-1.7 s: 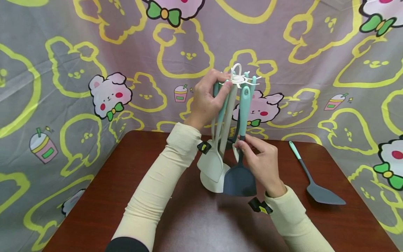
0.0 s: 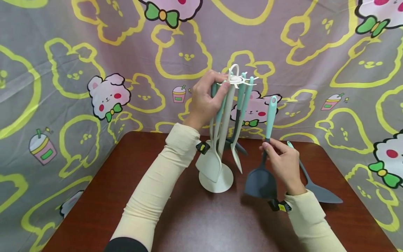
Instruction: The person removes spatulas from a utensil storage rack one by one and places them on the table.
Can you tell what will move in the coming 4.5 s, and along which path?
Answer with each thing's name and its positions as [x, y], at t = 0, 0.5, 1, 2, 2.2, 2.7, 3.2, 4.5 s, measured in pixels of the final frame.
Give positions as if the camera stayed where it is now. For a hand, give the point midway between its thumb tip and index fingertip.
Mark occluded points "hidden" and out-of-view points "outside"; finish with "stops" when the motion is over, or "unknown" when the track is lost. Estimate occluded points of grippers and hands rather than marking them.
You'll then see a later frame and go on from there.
dark gray spatula with mint handle: [266, 148] [273, 149] [278, 147] [281, 150] [281, 152] [281, 159] [285, 166] [290, 170]
right hand: [264, 142] [272, 142] [275, 137] [278, 139] [279, 142] [280, 148] [282, 157] [289, 165]

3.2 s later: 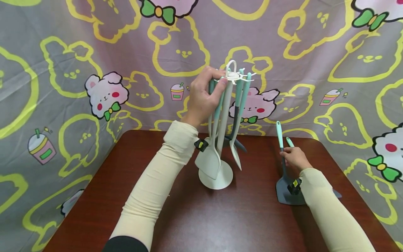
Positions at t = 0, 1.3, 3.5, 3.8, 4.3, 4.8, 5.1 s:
dark gray spatula with mint handle: [283, 162] [288, 166] [293, 166] [292, 163] stops
right hand: [281, 154] [288, 162] [293, 164] [289, 150] [275, 133] [268, 125] [265, 123]

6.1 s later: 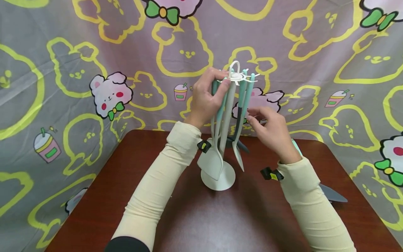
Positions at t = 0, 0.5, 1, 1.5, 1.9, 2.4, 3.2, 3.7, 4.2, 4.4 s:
right hand: [249, 114] [248, 109] [243, 110] [241, 112] [238, 112] [241, 111] [243, 112] stops

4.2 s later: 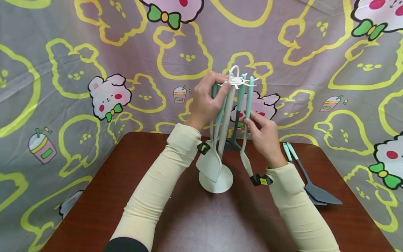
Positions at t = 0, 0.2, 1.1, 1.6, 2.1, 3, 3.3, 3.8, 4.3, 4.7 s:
white spatula with mint handle: [246, 127] [247, 127] [251, 126] [254, 129] [259, 131] [267, 129] [272, 130] [273, 138] [274, 147] [276, 153]
right hand: [244, 115] [245, 115] [249, 114] [253, 116] [258, 121] [268, 119] [273, 121] [274, 129] [274, 136] [275, 140]

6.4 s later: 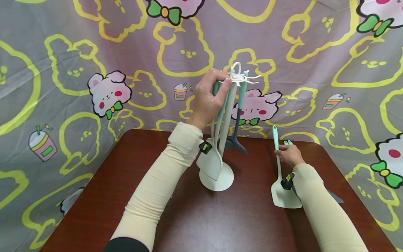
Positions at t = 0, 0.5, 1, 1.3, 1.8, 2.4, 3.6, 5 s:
white spatula with mint handle: [279, 165] [280, 168] [280, 169] [280, 170] [281, 171] [282, 171] [283, 169] [289, 147]
right hand: [277, 150] [278, 155] [279, 159] [279, 160] [281, 161] [281, 165] [281, 157] [253, 111]

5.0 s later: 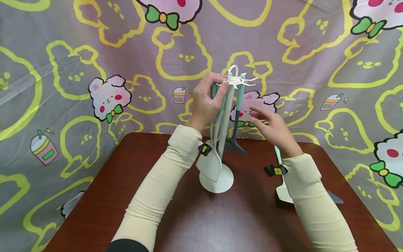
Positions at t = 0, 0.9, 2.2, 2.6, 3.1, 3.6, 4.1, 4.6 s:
right hand: [250, 113] [238, 105] [237, 106] [237, 108] [238, 109] [238, 108] [240, 105] [239, 104]

